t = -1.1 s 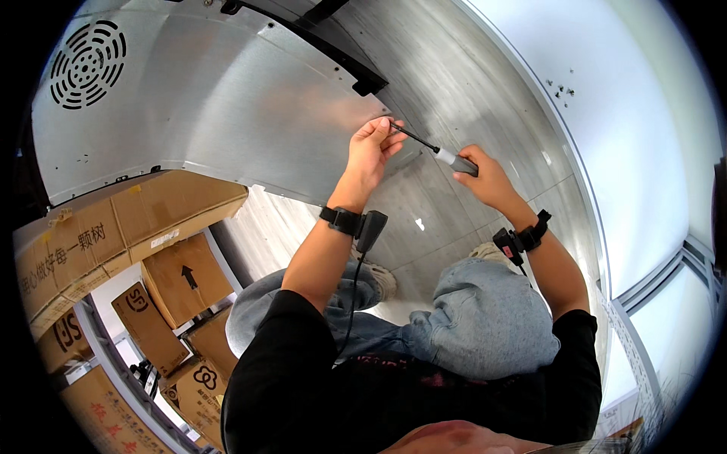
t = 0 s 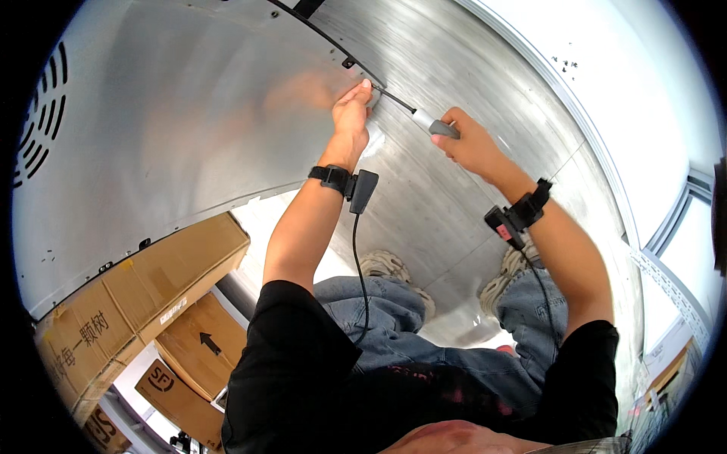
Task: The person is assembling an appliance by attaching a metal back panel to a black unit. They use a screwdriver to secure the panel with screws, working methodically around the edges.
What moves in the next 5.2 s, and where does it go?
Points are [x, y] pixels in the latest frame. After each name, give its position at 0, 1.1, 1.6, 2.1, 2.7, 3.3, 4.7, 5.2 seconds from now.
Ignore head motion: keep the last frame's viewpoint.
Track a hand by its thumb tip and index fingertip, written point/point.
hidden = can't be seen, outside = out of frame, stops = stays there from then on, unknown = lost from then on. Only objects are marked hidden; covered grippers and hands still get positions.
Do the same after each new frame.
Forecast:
gray and white screwdriver: [421, 118] [410, 126] [408, 123] [412, 117] stops
right hand: [434, 139]/[444, 131] [415, 147]/[427, 137] [413, 148]/[427, 134] [428, 138]/[438, 131] [438, 127]/[438, 132] [445, 128]/[445, 131] [438, 133]/[438, 140] [438, 135]/[434, 143]

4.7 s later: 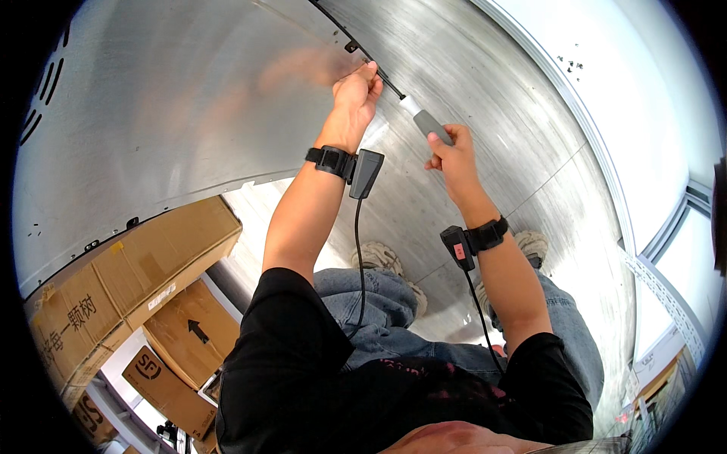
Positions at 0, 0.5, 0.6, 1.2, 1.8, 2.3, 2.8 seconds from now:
gray and white screwdriver: [411, 107] [411, 106] [411, 105] [409, 105] [410, 104] [411, 108] [453, 111]
left hand: [373, 63]/[373, 64] [372, 62]/[371, 63] [372, 62]/[371, 63] [373, 62]/[371, 63] [373, 62]/[370, 63] [374, 66]/[371, 64] [429, 59]/[431, 57]
right hand: [438, 125]/[437, 131] [437, 126]/[433, 135] [438, 126]/[435, 134] [442, 123]/[433, 134] [446, 120]/[431, 138] [452, 125]/[431, 154] [477, 135]/[466, 148]

